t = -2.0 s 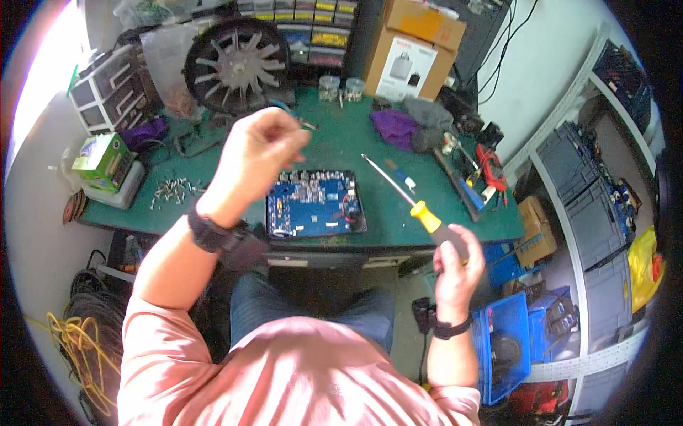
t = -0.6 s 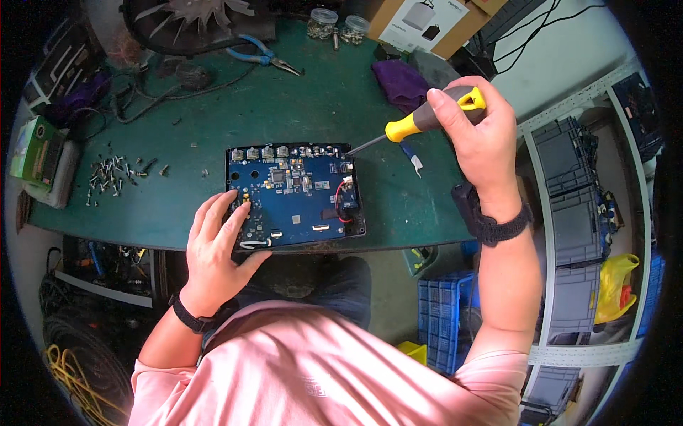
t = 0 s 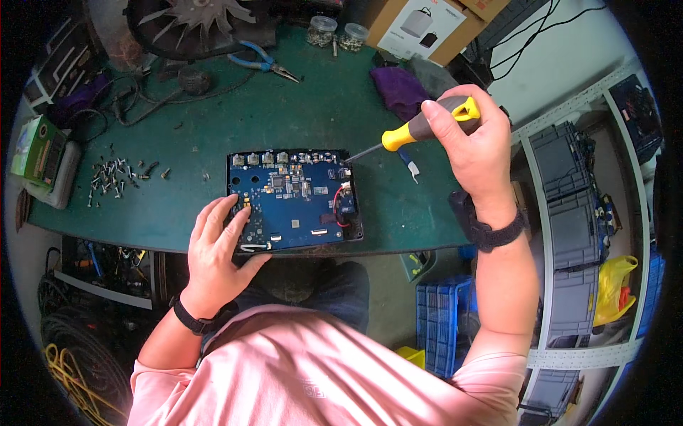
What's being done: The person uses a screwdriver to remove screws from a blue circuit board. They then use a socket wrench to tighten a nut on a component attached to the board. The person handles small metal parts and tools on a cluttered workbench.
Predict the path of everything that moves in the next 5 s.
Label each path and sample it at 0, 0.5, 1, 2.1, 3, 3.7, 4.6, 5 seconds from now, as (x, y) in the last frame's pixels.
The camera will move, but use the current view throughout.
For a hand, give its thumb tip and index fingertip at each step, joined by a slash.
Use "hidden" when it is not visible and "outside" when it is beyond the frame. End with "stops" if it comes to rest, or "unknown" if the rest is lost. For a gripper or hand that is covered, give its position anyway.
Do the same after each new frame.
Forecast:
yellow and grey screwdriver: (399, 137) (398, 137) (391, 132) (392, 131) (392, 125) (386, 130) (410, 148) (421, 147)
right hand: (424, 106)/(438, 105) (423, 105)/(438, 105) (411, 103)/(427, 97) (413, 113)/(423, 104) (398, 91)/(418, 105) (391, 108)/(408, 110) (437, 142)/(444, 138) (460, 157)/(459, 137)

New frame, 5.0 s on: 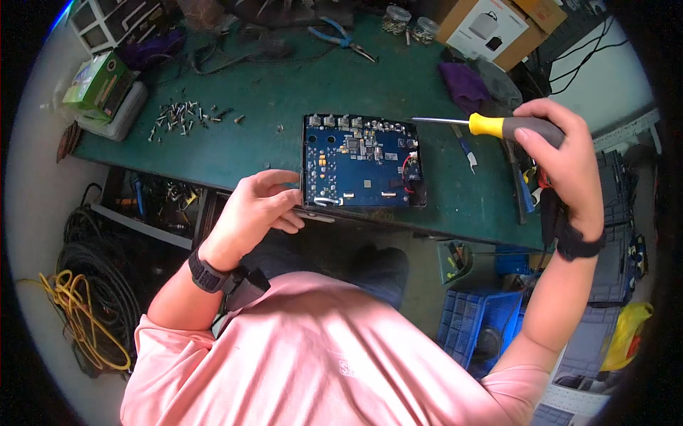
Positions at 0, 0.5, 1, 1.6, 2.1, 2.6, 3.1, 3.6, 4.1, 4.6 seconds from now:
yellow and grey screwdriver: (487, 126) (424, 194) (413, 199) (412, 210) (410, 213) (368, 216) (351, 215) (353, 217) (341, 221) (358, 218)
left hand: (298, 189)/(298, 179) (326, 183)/(319, 177) (326, 193)/(318, 173) (328, 198)/(319, 173) (329, 200)/(320, 176) (330, 202)/(321, 176) (330, 200)/(326, 174) stops
right hand: (519, 139)/(519, 123) (469, 216)/(473, 183) (455, 219)/(459, 186) (453, 233)/(458, 198) (450, 238)/(456, 203) (423, 250)/(405, 216) (378, 243)/(396, 202) (394, 261)/(388, 217) (378, 270)/(366, 215) (406, 270)/(390, 225)

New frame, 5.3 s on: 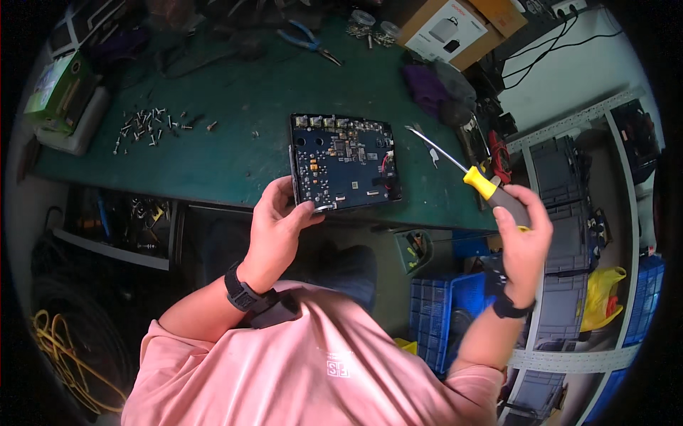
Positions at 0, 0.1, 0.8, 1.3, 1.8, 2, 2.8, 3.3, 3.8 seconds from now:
yellow and grey screwdriver: (479, 182) (470, 186) (436, 177) stops
blue circuit board in black case: (345, 162) (345, 162) (343, 162) (341, 161) (343, 160) (343, 161) (335, 160) stops
left hand: (309, 202)/(304, 178) (308, 202)/(303, 178) (301, 205)/(293, 177) (299, 204)/(291, 176) (299, 202)/(292, 174) (299, 204)/(292, 175) (282, 194)/(278, 173) (277, 191)/(273, 171) (278, 191)/(274, 172)
right hand: (493, 208)/(504, 190) (480, 207)/(486, 197) (434, 202)/(447, 192) (433, 201)/(446, 192) (434, 201)/(448, 190) (436, 202)/(449, 192) (431, 200)/(447, 191) stops

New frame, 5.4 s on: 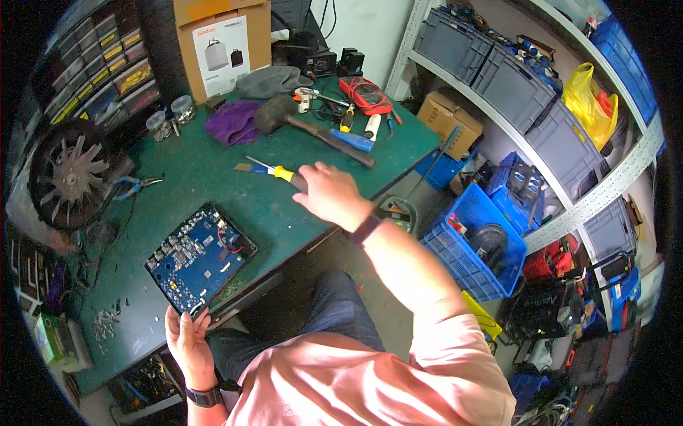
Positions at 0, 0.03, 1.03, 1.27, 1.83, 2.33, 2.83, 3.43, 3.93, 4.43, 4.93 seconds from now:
small thin metal tool: hidden hidden hidden (320, 99) (213, 254) (199, 285) (193, 292) (195, 297) (196, 298) hidden hidden
left hand: (182, 314)/(176, 299) (182, 314)/(176, 299) (190, 319)/(183, 305) (190, 317)/(183, 301) (194, 309)/(189, 292) (202, 308)/(192, 287) stops
right hand: (298, 193)/(305, 175) (301, 192)/(308, 172) (333, 117)/(331, 115) (324, 100)/(324, 98) (224, 251)/(215, 247) (202, 282)/(196, 278) (194, 291)/(195, 285) (194, 294)/(196, 288) (195, 296)/(199, 290) stops

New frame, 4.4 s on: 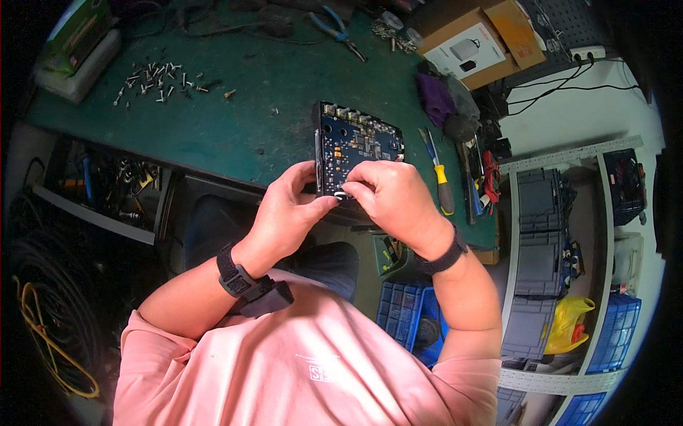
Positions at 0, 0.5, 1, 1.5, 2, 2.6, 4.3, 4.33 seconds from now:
ratchet socket wrench with extension: (483, 184) (483, 184) (483, 184) (483, 184) (483, 184) hidden (454, 197) (452, 197)
left hand: (332, 200)/(324, 167) (332, 200)/(324, 166) (320, 190)/(316, 163) (313, 178)/(320, 141) (370, 168)/(368, 163) (345, 149)/(337, 145) (381, 182)/(382, 186) (379, 181)/(380, 185)
right hand: (349, 185)/(355, 185) (345, 188)/(352, 185) (335, 180)/(340, 174) (365, 172)/(369, 172) (438, 175)/(440, 170) (471, 182)/(475, 185) (450, 225)/(461, 204) (446, 225)/(456, 204)

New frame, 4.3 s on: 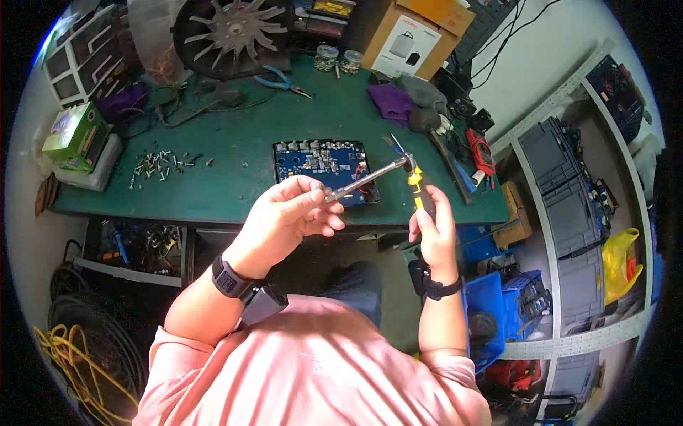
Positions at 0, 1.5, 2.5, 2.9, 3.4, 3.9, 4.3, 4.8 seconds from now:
ratchet socket wrench with extension: (415, 182) (344, 225) (324, 233) (323, 236) (320, 239) (331, 237) (353, 219) (340, 208)
left hand: (317, 189)/(321, 192) (245, 192)/(253, 187) (271, 222)/(278, 212) (279, 235)/(286, 224) (283, 237)/(287, 230) (292, 232)/(298, 227) (311, 245)/(310, 208) (334, 233)/(331, 227)
right hand: (419, 210)/(424, 187) (362, 246)/(364, 218) (354, 251)/(345, 224) (354, 252)/(343, 230) (352, 265)/(344, 236) (367, 264)/(358, 234) (392, 235)/(386, 216) (377, 218)/(371, 191)

